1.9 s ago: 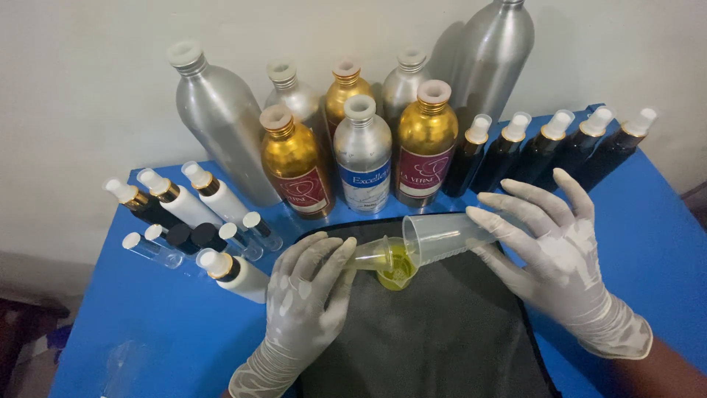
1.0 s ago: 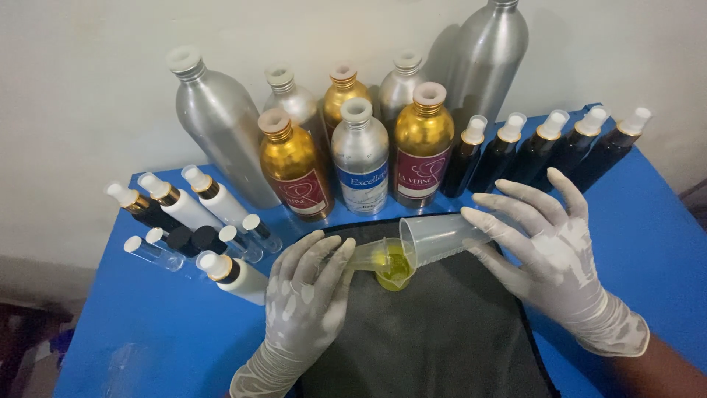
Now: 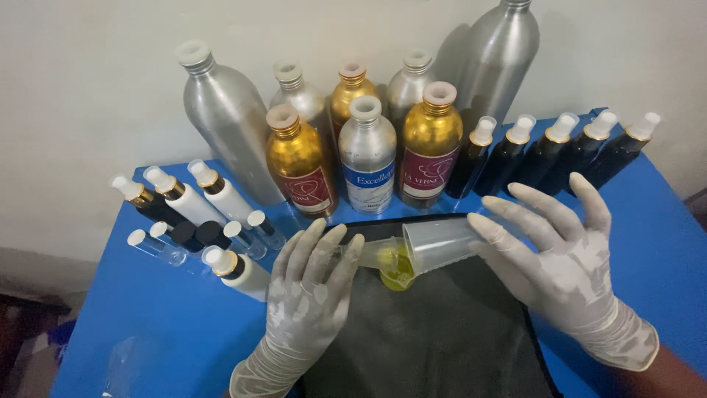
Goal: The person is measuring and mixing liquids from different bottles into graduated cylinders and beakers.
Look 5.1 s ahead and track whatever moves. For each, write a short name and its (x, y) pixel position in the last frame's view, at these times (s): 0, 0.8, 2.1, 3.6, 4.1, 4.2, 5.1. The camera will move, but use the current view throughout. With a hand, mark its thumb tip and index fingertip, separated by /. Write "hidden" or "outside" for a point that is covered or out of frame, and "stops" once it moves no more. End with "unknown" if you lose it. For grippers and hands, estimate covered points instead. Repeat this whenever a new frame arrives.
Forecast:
large clear conical measuring cup: (451, 241) (449, 243) (449, 238) (443, 245) (448, 237) (450, 235) (489, 216)
small clear conical measuring cup: (370, 254) (373, 255) (371, 257) (371, 256) (373, 256) (374, 254) (356, 248)
left hand: (346, 275)/(359, 237) (349, 273)/(359, 237) (350, 275)/(359, 240) (350, 275)/(359, 242) (360, 274)/(359, 241) (361, 275)/(357, 240) (358, 270)/(348, 244)
right hand: (478, 248)/(473, 218) (480, 241)/(477, 214) (474, 251)/(468, 222) (474, 245)/(475, 215) (468, 259)/(470, 218) (465, 259)/(471, 217) (474, 253)/(483, 208)

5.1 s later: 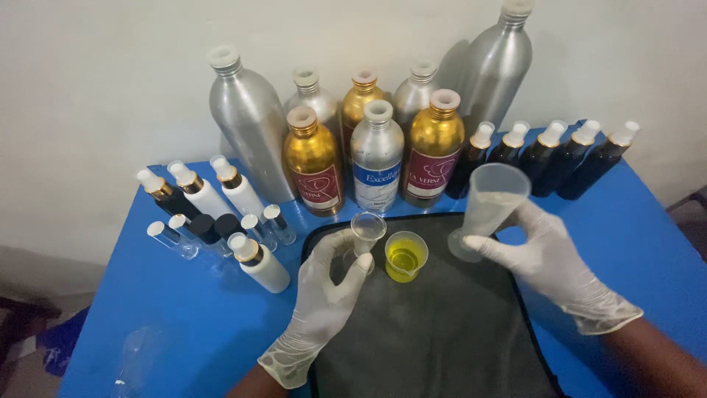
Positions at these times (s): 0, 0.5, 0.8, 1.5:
large clear conical measuring cup: (486, 212) (607, 212) (620, 212) (628, 215)
right hand: (473, 245)/(481, 205) (572, 236)/(596, 225) (584, 235)/(610, 220) (603, 279)/(619, 283)

